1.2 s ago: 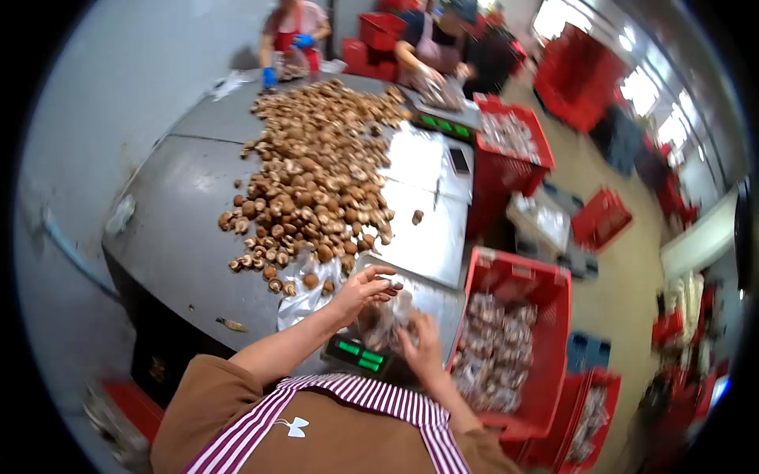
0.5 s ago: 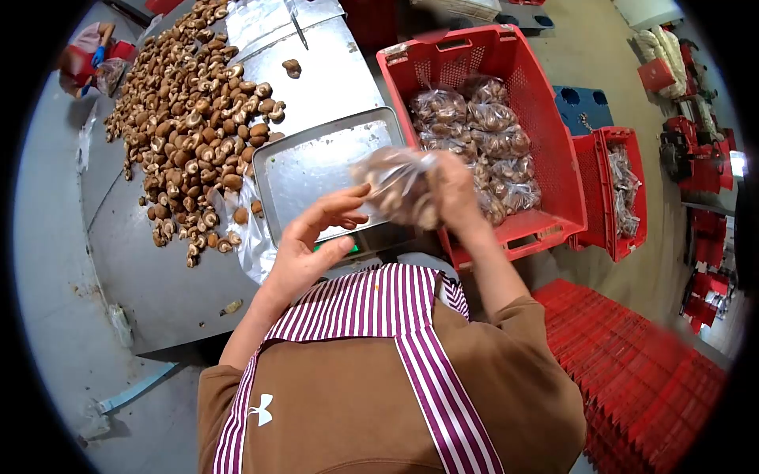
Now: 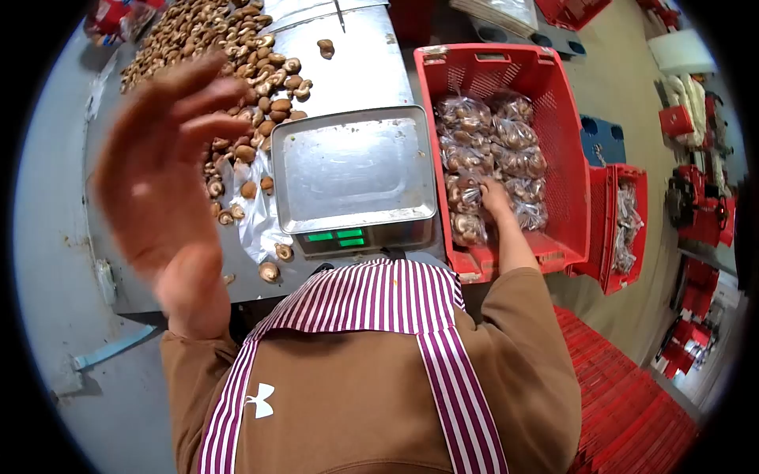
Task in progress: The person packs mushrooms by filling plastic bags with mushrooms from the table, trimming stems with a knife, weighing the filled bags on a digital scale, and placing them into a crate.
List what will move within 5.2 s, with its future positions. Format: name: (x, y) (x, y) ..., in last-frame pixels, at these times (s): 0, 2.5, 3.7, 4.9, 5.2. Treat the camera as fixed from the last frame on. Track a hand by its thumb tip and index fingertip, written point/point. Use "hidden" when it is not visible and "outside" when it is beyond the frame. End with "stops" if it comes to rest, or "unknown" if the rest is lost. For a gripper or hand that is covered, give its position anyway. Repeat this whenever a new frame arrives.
tied clear bag of mushrooms: (466, 196) (450, 206) stops
clear plastic bag with handles: hidden hidden (232, 214) (241, 198) (244, 211)
right hand: (481, 186)/(482, 178) (469, 197)/(471, 190) (246, 234)/(247, 207) (262, 219)/(265, 217) (258, 221)/(263, 221)

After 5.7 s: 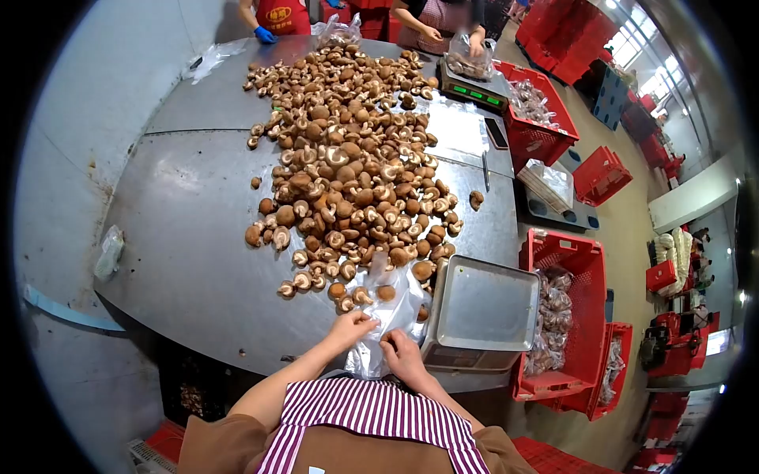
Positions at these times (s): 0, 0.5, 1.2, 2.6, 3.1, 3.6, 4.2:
clear plastic bag with handles: (382, 326) (377, 320) (342, 339) (363, 319) (361, 321) (342, 350) (291, 329)
left hand: (373, 318)/(368, 323) (354, 323)/(351, 321) (305, 320)/(307, 318) (341, 329)/(338, 327) (355, 353)/(355, 331) (295, 340)/(294, 335) (245, 331)/(256, 323)
right hand: (385, 343)/(389, 340) (396, 327)/(397, 316) (364, 326)/(358, 319) (403, 322)/(402, 325) (363, 346)/(367, 341) (388, 341)/(385, 343) (333, 307)/(325, 309)

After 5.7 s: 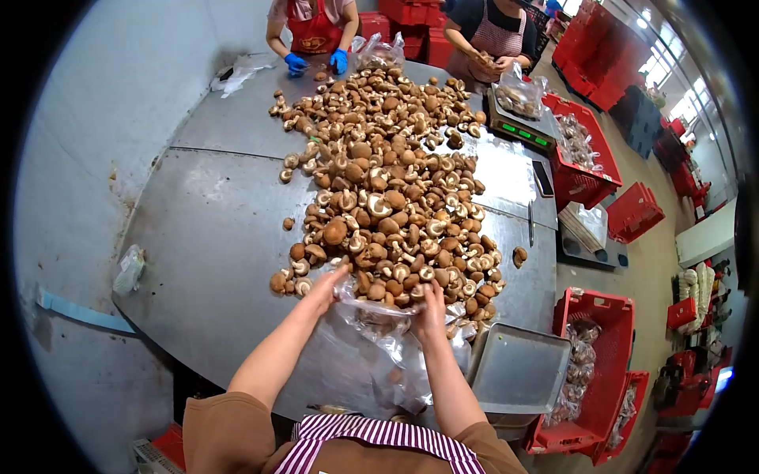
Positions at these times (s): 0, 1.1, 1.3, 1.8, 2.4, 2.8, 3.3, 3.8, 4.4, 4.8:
clear plastic bag with handles: (374, 326) (363, 338) (365, 361) (369, 368) (371, 391) (372, 389) (373, 391) (383, 388) (376, 394) (359, 391)
handful of brown mushrooms: (382, 284) (371, 308) (368, 343) (373, 362) (373, 384) (373, 380) (369, 380) (391, 382) (373, 386) (360, 383)
single brown mushroom: hidden hidden hidden (381, 440) (381, 440) (381, 440) (386, 424) (388, 395) hidden hidden
left hand: (345, 265)/(349, 268) (350, 305)/(352, 293) (339, 341)/(346, 330) (319, 375)/(328, 360) (298, 377)/(304, 360) (337, 412)/(338, 402) (383, 433)/(390, 419) (391, 398)/(390, 383) (346, 402)/(341, 378) (309, 369)/(304, 364)
right hand: (424, 286)/(430, 278) (392, 306)/(386, 298) (397, 346)/(389, 336) (419, 370)/(421, 352) (420, 374)/(417, 370) (418, 380)/(419, 376) (415, 386)/(414, 382) (423, 384)/(420, 381) (426, 389)/(421, 387) (411, 382)/(407, 381)

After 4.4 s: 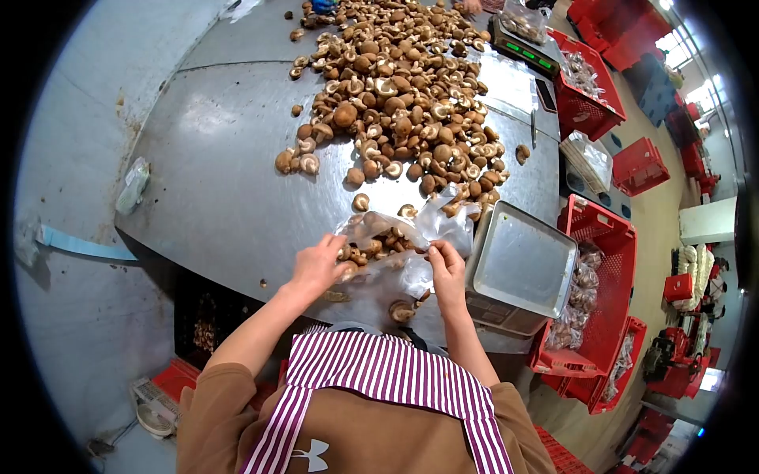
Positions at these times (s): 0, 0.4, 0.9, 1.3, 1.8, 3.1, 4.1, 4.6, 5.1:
clear plastic bag with handles: (377, 255) (360, 250) (520, 235) (546, 268) (565, 278) (537, 260) (538, 266) (571, 273) (604, 285)
clear plastic bag with handles: (441, 225) (441, 225) (441, 225) (441, 225) (441, 225) (441, 225) (478, 273) (513, 294) (513, 294)
handful of brown mushrooms: (375, 250) (361, 246) (521, 233) (545, 270) (566, 280) (538, 262) (539, 268) (565, 275) (556, 268)
left hand: (345, 269)/(341, 238) (308, 233)/(303, 228) (474, 198)/(473, 201) (527, 237)/(526, 229) (566, 266)/(575, 260) (442, 267)/(445, 243) (464, 275)/(462, 265) (550, 247)/(550, 246) (584, 289)/(583, 288)
right hand: (431, 249)/(426, 249) (416, 231)/(411, 232) (588, 266)/(586, 256) (582, 298)/(580, 293) (582, 295)/(587, 284) (565, 282)/(566, 284) (565, 288)/(569, 284) (584, 278)/(582, 281) (592, 276)/(584, 266)

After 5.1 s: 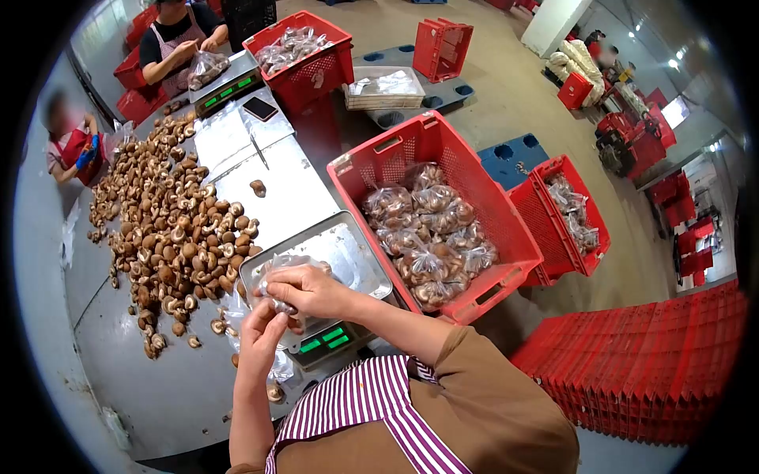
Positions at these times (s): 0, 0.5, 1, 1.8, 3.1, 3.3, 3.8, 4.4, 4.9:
clear plastic bag with handles: (296, 284) (282, 293) (290, 293) (385, 213) stops
clear plastic bag with handles: (255, 338) (255, 338) (255, 338) (255, 338) (240, 348) (218, 361) (207, 375) (200, 368) (195, 375)
handful of brown mushrooms: (279, 294) (281, 290) (291, 296) (379, 217) hidden hidden hidden hidden hidden
left hand: (276, 312)/(285, 306) (244, 275)/(247, 279) (225, 287)/(232, 280) (298, 315)/(299, 295) (223, 357)/(223, 359) (209, 367)/(211, 367) (188, 379)/(184, 379) (208, 375)/(200, 363) (198, 380)/(197, 378)
right hand: (274, 290)/(263, 288) (298, 317)/(298, 312) (280, 295)/(284, 290) (408, 206)/(405, 205) (240, 343)/(230, 333) (223, 359)/(209, 344) (215, 368)/(220, 364) (198, 368)/(201, 365) (193, 374)/(197, 369)

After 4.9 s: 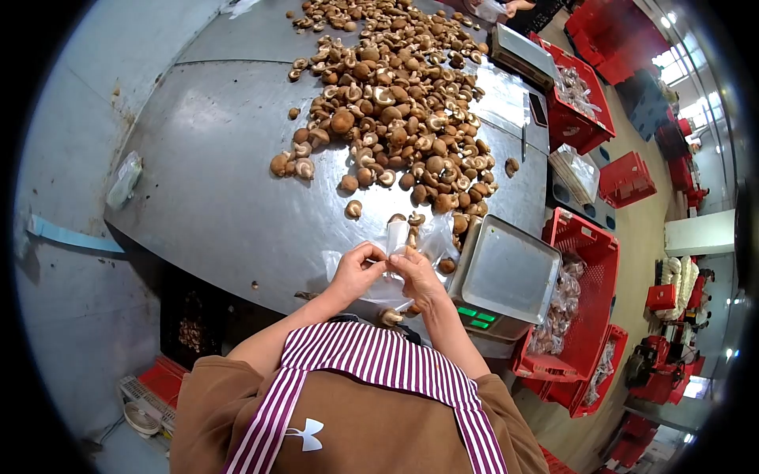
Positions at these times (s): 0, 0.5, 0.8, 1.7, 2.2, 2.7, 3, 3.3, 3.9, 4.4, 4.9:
clear plastic bag with handles: (389, 258) (381, 243) (369, 248) (363, 264) (394, 265) (357, 241) (336, 223) (316, 216) (330, 252) (341, 260) (320, 250)
left hand: (386, 264)/(385, 262) (329, 235)/(330, 236) (329, 235)/(325, 220) (310, 236)/(314, 237) (339, 249)/(350, 261) (311, 231)/(326, 226) (290, 217)/(303, 212) (276, 213)/(287, 210) (292, 232)/(301, 235) (311, 234)/(324, 236) (286, 227)/(296, 226)
right hand: (392, 257)/(390, 253) (445, 235)/(444, 238) (427, 232)/(434, 239) (426, 242)/(417, 246) (461, 222)/(455, 219) (401, 235)/(391, 227) (376, 215)/(370, 211) (368, 190)/(370, 193) (396, 185)/(392, 188) (422, 211)/(415, 209) (418, 191)/(411, 189)

